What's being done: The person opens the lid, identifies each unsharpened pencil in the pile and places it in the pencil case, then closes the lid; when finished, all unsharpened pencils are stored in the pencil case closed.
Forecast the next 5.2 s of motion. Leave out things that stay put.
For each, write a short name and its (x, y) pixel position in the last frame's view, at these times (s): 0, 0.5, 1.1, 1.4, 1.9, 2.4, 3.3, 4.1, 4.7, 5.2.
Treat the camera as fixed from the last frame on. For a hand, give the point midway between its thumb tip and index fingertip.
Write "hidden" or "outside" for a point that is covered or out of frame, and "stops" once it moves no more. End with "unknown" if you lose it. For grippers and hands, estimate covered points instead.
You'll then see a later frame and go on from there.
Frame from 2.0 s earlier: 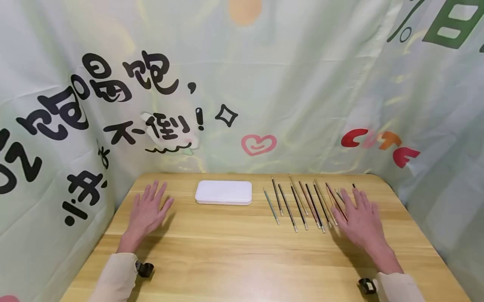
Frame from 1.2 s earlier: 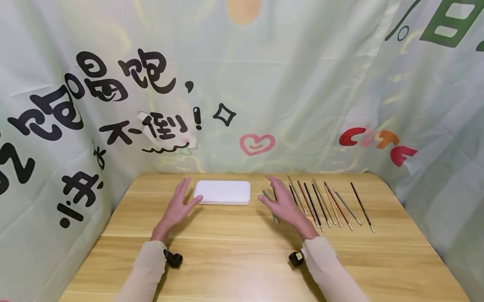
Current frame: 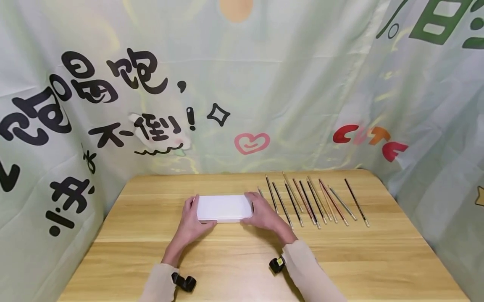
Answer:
dark blue pencil: (294, 205) (294, 205) (294, 205) (294, 205) (294, 205) (294, 205) (294, 205) (294, 205) (280, 206) (277, 200)
right hand: (246, 208) (250, 214) (251, 211) (252, 205) (259, 181) (258, 179) (260, 181) (294, 200) (288, 214) (290, 213)

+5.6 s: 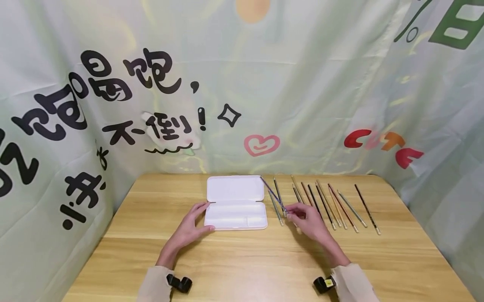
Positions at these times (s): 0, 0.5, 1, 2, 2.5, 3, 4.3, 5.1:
dark blue pencil: (276, 197) (253, 203) (234, 206) (234, 213) stops
black pencil: (368, 209) (368, 209) (368, 209) (368, 209) (368, 209) (368, 209) (365, 207) (349, 191)
right hand: (290, 214) (274, 211) (256, 208) (258, 205) (285, 206) (332, 194) (378, 215) (363, 207)

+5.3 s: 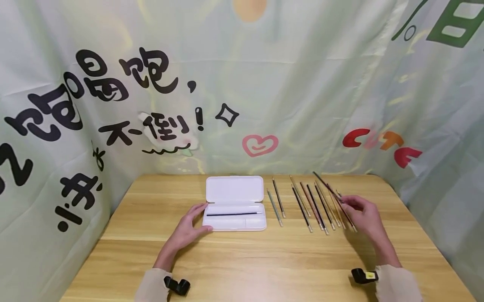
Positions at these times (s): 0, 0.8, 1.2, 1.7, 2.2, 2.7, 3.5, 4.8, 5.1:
black pencil: (330, 190) (270, 197) (246, 199) (232, 207) stops
red pencil: (342, 208) (342, 208) (342, 208) (342, 208) (342, 208) (342, 208) hidden (340, 207) (341, 198)
right hand: (347, 203) (292, 205) (267, 203) (250, 208) (248, 209) (266, 205) (321, 198) (352, 215) (350, 211)

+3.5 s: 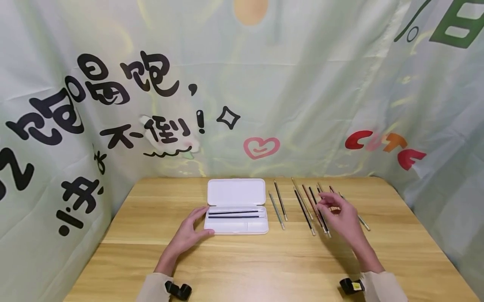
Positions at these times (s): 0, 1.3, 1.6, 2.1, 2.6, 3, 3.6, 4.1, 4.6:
red pencil: hidden (343, 209) (343, 200) (317, 195) (287, 199) (263, 199) (236, 209) (234, 215) (234, 215)
right hand: (324, 201) (355, 218) (353, 213) (333, 208) (304, 208) (281, 207) (254, 211) (249, 214) (252, 210)

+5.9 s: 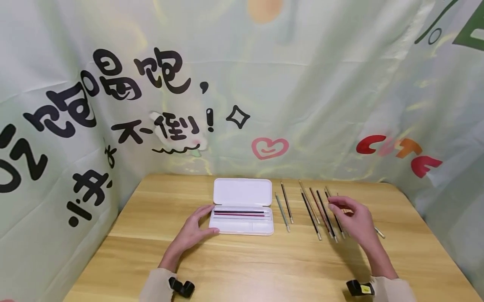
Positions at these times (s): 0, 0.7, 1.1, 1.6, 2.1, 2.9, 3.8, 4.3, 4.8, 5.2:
pale yellow pencil: (339, 210) (339, 210) (337, 211) (335, 210) (319, 198) (274, 208) (239, 216) stops
right hand: (335, 203) (347, 217) (347, 220) (349, 215) (342, 212) (298, 215) (258, 216) (259, 216) (274, 211) (293, 207)

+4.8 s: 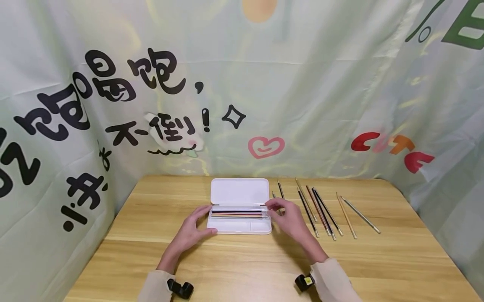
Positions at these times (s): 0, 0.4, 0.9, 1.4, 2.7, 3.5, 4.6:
dark navy pencil: (324, 214) (324, 214) (324, 214) (324, 214) (318, 202) (282, 209) (241, 211)
right hand: (271, 210) (290, 206) (314, 202) (329, 212) (328, 211) (298, 214) (258, 212)

